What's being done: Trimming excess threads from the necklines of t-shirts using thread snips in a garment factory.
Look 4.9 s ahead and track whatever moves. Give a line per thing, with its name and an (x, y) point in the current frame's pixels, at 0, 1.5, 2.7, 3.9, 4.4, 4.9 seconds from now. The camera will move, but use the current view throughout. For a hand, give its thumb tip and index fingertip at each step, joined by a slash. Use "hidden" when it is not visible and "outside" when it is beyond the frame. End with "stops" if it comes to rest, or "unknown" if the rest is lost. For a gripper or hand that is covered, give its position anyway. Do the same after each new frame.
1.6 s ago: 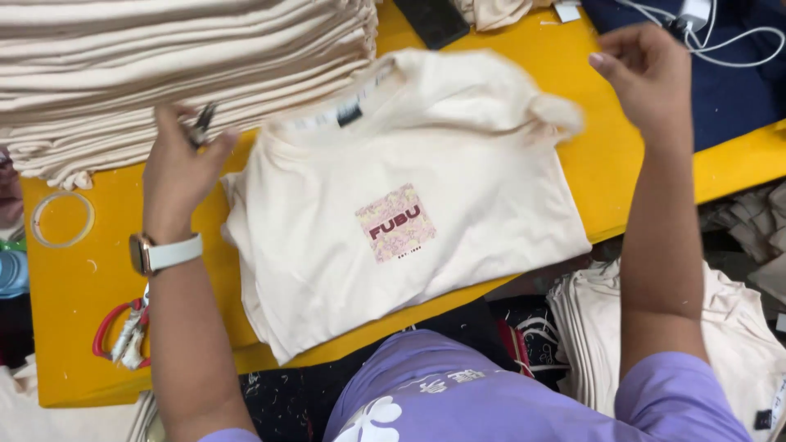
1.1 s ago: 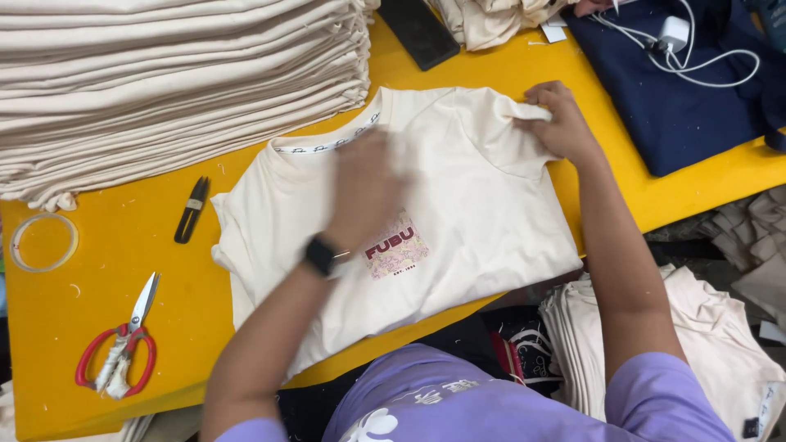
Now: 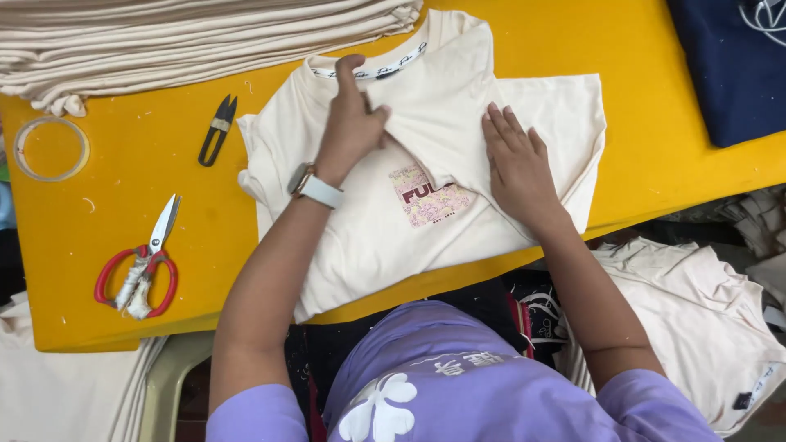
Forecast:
cream FUBU t-shirt: (418, 172) (410, 178) (403, 181) (404, 178) (405, 179) (411, 173)
red-handled scissors: (146, 260) (146, 260) (146, 260) (146, 260) (146, 260) (108, 242)
left hand: (384, 112)/(368, 68) (411, 235)/(412, 217) (381, 229)/(384, 184) (409, 221)/(463, 191) (300, 239)/(293, 212) (140, 265)/(105, 263)
right hand: (496, 152)/(486, 116) (542, 232)/(536, 224) (577, 183)/(522, 148) (531, 160)/(515, 133) (491, 180)/(511, 154) (409, 186)/(429, 168)

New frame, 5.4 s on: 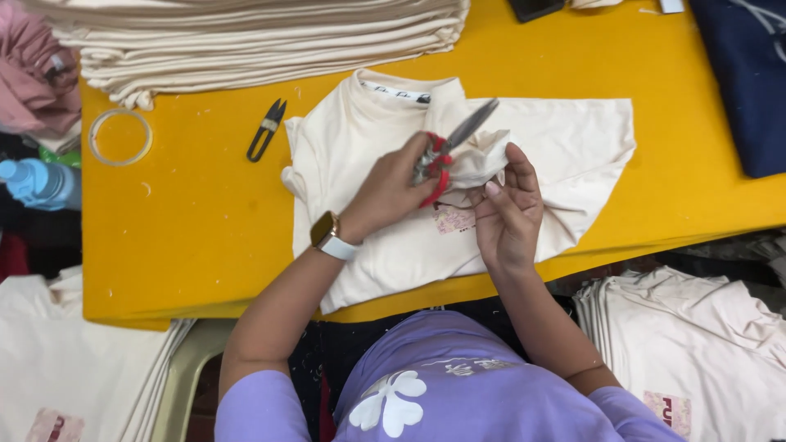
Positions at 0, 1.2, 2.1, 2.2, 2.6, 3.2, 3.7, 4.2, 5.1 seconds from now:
red-handled scissors: (445, 150) (438, 223) (443, 220) (444, 219) (441, 217) (425, 217) (431, 228) (444, 227) (457, 219)
left hand: (445, 188)/(441, 153) (422, 254)/(426, 223) (428, 255)/(435, 228) (429, 254)/(435, 226) (432, 249)/(438, 225) (445, 238)/(429, 218) (439, 256)/(432, 229) (434, 252)/(440, 218) (440, 251)/(449, 221)
right hand: (489, 186)/(508, 153) (476, 202)/(505, 161) (470, 203)/(498, 161) (469, 204)/(498, 161) (466, 206)/(499, 159) (494, 209)/(509, 154) (491, 195)/(524, 149) (486, 209)/(526, 161) (479, 212)/(517, 168)

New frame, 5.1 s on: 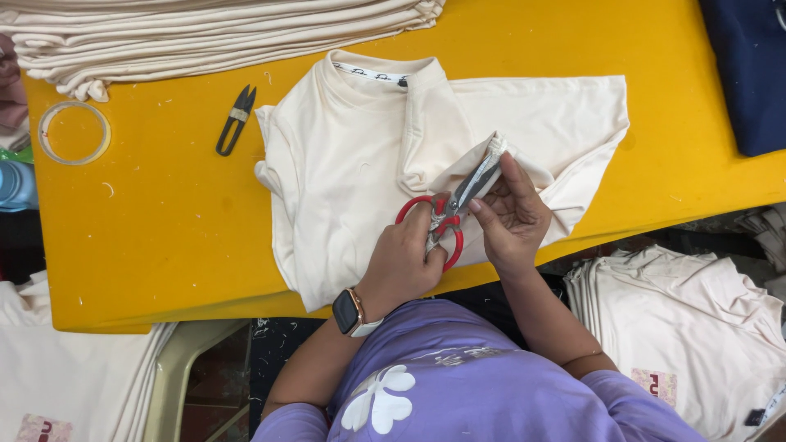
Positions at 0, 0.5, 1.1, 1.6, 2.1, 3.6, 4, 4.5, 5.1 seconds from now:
right hand: (470, 203)/(509, 156) (466, 207)/(504, 161) (462, 213)/(498, 167) (481, 198)/(506, 151) (479, 199)/(513, 154) (492, 200)/(535, 149) (492, 202)/(534, 152) (493, 199)/(532, 153) (487, 200)/(525, 149)

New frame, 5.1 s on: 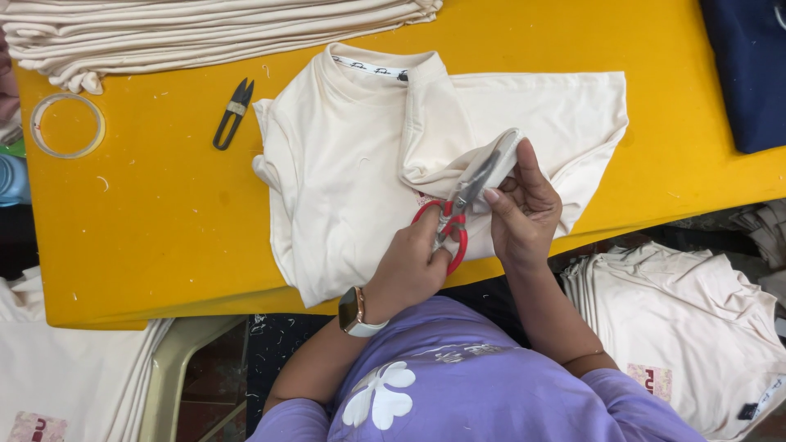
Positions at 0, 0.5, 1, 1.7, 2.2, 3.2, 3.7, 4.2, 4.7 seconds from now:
cream FUBU t-shirt: (415, 162) (417, 163) (417, 162) (422, 162) (418, 159) (416, 158) (416, 158) (471, 175) (452, 174)
red-handled scissors: (454, 211) (443, 176) (475, 171) (430, 154) (406, 189) (431, 197) (217, 170) (157, 222) (157, 222)
left hand: (440, 251)/(447, 219) (464, 192)/(455, 172) (458, 189)/(464, 164) (416, 181)/(418, 154) (369, 204)/(399, 176) (426, 229)/(428, 193) (229, 189)/(210, 176) (257, 140)/(254, 156) (259, 170)/(265, 128)
right hand: (487, 195)/(525, 144) (482, 194)/(516, 140) (481, 194)/(505, 144) (484, 190)/(508, 140) (477, 198)/(506, 144) (479, 191)/(512, 146) (510, 176)/(517, 159) (610, 118)/(615, 107) (424, 99)/outside

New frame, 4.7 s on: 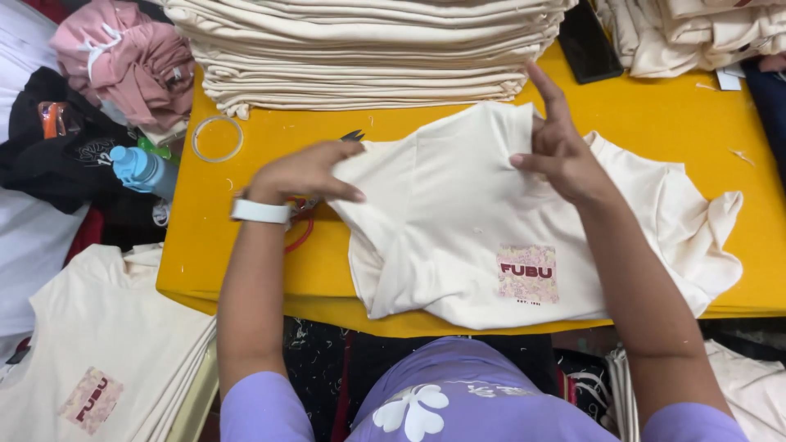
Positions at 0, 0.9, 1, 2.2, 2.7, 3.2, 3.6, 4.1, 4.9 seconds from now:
cream FUBU t-shirt: (522, 221) (529, 206) (530, 205) (533, 205) (525, 200) (543, 220) (549, 221) (542, 212) (538, 213)
left hand: (362, 192)/(371, 161) (336, 96)/(334, 119) (358, 126)/(343, 140) (365, 126)/(344, 122) (361, 111)/(340, 104) (500, 168)/(522, 128) (501, 139)/(494, 142) (485, 147)/(488, 149) (430, 236)/(425, 228)
right hand: (508, 157)/(529, 67) (426, 168)/(428, 150) (427, 169)/(428, 150) (400, 178)/(419, 123) (384, 216)/(403, 139) (502, 115)/(516, 85) (552, 242)/(533, 223) (537, 229)/(521, 227) (501, 234)/(504, 226)

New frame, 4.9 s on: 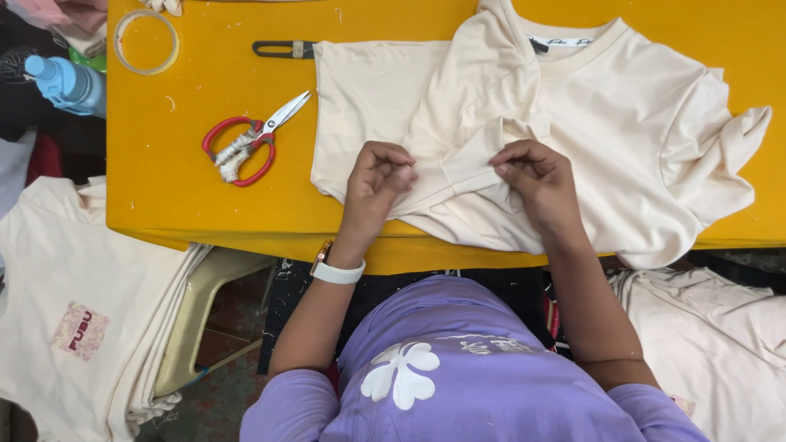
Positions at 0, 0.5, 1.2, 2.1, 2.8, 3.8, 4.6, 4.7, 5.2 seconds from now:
black thread snips: (285, 49) (285, 49) (285, 49) (300, 25) (420, 183) (243, 130) stops
left hand: (408, 172)/(402, 161) (410, 190)/(418, 179) (402, 198)/(414, 177) (298, 75)/(309, 28) (415, 191)/(411, 179) (429, 157)/(425, 144) (413, 196)/(420, 183) (403, 191)/(410, 188) (371, 161)/(384, 123)
right hand: (495, 167)/(498, 157) (436, 187)/(434, 184) (441, 169)/(441, 174) (440, 172)/(436, 173) (439, 168)/(442, 176) (493, 185)/(508, 169) (573, 182)/(601, 191) (568, 195)/(578, 201) (587, 173)/(576, 147)

